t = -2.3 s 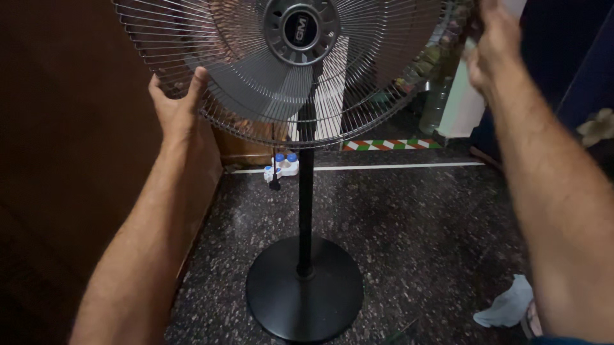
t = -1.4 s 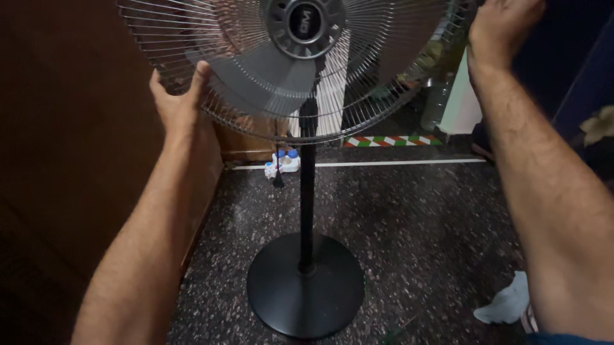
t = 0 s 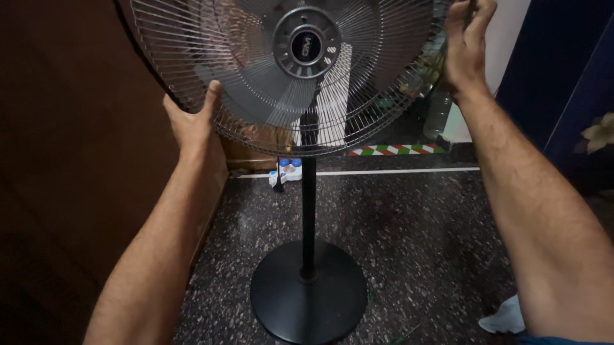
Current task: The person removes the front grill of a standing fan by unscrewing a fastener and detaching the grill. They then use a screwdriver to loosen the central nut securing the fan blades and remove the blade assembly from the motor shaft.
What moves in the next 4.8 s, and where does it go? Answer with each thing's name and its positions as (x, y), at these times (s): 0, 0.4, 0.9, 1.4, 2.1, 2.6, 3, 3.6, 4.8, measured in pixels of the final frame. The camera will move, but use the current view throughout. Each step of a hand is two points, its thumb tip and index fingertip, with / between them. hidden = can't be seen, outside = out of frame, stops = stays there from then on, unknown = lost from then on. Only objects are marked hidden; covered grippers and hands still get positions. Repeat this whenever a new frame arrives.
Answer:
round wire front fan grill: (302, 50) (305, 51) (306, 54) (309, 56) (308, 58) (327, 94) (369, 141) (430, 183) (410, 255)
left hand: (218, 84)/(179, 79) (216, 84)/(176, 79) (218, 85)/(178, 81) (198, 89)/(182, 82) (205, 99)/(179, 83) (231, 140)/(194, 123) (278, 184)/(243, 165) (329, 228)/(303, 201) (350, 258)/(332, 240)
right hand: (451, 21)/(472, 4) (430, 47)/(493, 0) (427, 41)/(470, 5) (434, 44)/(477, 5) (433, 39)/(452, 15) (488, 69)/(501, 41) (519, 127)/(526, 102) (586, 199)/(572, 160) (489, 255)/(476, 259)

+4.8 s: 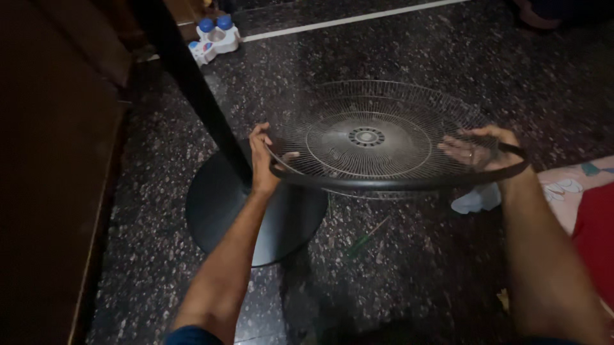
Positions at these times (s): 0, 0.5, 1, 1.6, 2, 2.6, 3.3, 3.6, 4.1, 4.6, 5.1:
round wire front fan grill: (374, 139) (363, 132) (365, 127) (350, 137) (343, 132) stops
small thin green tool: hidden hidden hidden hidden (329, 195) (329, 195) (332, 207) (334, 211) (340, 177) stops
left hand: (297, 153)/(267, 134) (286, 148)/(273, 136) (271, 153)/(292, 158) (280, 168)/(295, 172) (290, 168)/(295, 177) (290, 174)/(266, 181) (312, 185)/(301, 177) (311, 189)/(303, 180) (316, 184)/(317, 173) (321, 170)/(321, 169) (321, 178)/(318, 169)
right hand: (477, 125)/(459, 132) (447, 147)/(441, 140) (434, 153)/(435, 147) (407, 158)/(417, 158) (402, 173)/(402, 168) (337, 218)/(335, 210) (330, 214)/(335, 198) (341, 225)/(346, 219) (343, 186)/(338, 182) (340, 185)/(331, 179) (352, 180)/(344, 175)

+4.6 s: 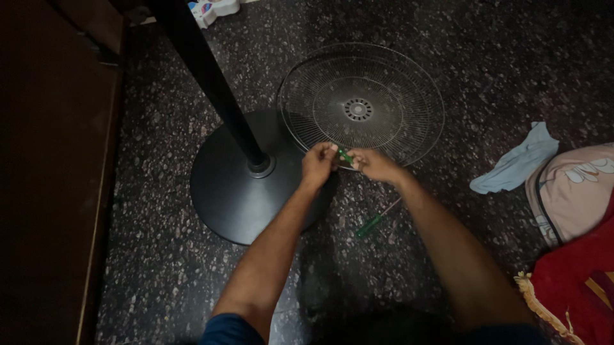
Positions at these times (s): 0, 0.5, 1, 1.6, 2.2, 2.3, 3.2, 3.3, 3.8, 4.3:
green-handled screwdriver: (376, 219) (376, 219) (376, 219) (376, 219) (376, 219) (376, 219) (357, 147) (361, 142) (344, 138) (288, 167)
small thin green tool: (345, 156) (350, 154) (363, 140) (358, 144) (357, 151) stops
left hand: (335, 149)/(334, 146) (334, 156)/(331, 146) (337, 166)/(338, 156) (336, 164)/(342, 155) (338, 174)/(333, 146) (339, 176)/(332, 147) (328, 174)/(327, 150) (327, 171)/(325, 149) (301, 141)/(310, 137) (251, 123)/(256, 110)
right hand: (354, 164)/(345, 157) (367, 158)/(359, 152) (376, 146)/(373, 144) (365, 154)/(368, 141) (364, 173)/(358, 167) (363, 193)/(358, 189) (361, 148)/(363, 133) (367, 137)/(369, 121) (374, 120)/(382, 96) (340, 133)/(343, 122)

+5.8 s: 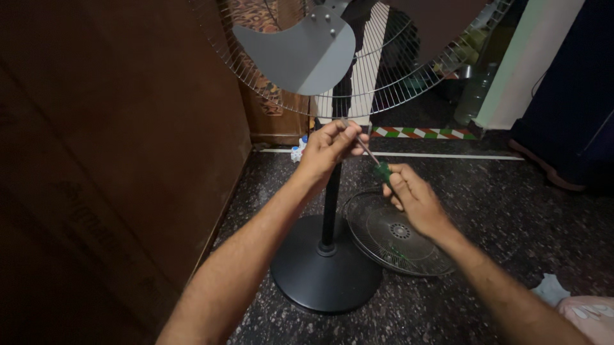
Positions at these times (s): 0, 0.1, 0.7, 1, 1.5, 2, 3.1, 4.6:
grey three-blade fan rotor: (341, 14) (341, 14) outside stops
green-handled screwdriver: (376, 161) (378, 158) (420, 40) (416, 24) (411, 36) (409, 48) (420, 48) (412, 57)
left hand: (351, 129)/(359, 130) (352, 125)/(361, 124) (354, 73)/(305, 17) (367, 71)/(307, 2) (310, 52)/outside (288, 30)/outside (333, 67)/(345, 35) (336, 73)/(303, 16)
right hand: (393, 175)/(382, 174) (395, 171)/(384, 167) (432, 71)/(437, 39) (426, 56)/(432, 22) (421, 64)/(425, 32) (418, 74)/(421, 44) (425, 71)/(431, 46) (427, 81)/(426, 56)

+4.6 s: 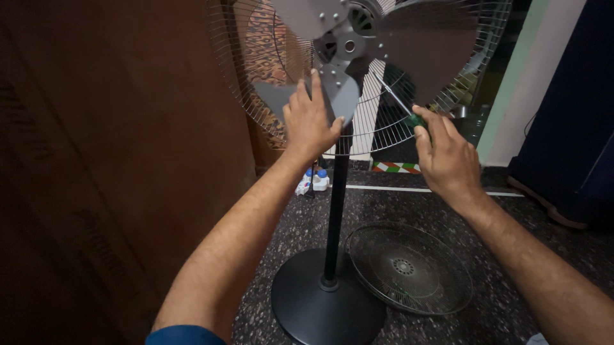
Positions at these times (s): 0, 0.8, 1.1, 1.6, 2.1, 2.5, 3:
green-handled screwdriver: (407, 109) (415, 104) (415, 105) (417, 98) (421, 99) (412, 74) (406, 52)
left hand: (340, 119)/(312, 71) (333, 107)/(332, 97) (329, 107)/(328, 90) (335, 107)/(332, 83) (356, 52)/(344, 7) (372, 46)/(354, 14) (376, 40)/(366, 13)
right hand: (420, 130)/(420, 109) (426, 127)/(427, 107) (426, 126)/(428, 106) (428, 120)/(430, 99) (429, 119)/(430, 94) (422, 102)/(422, 78) (421, 85)/(418, 54)

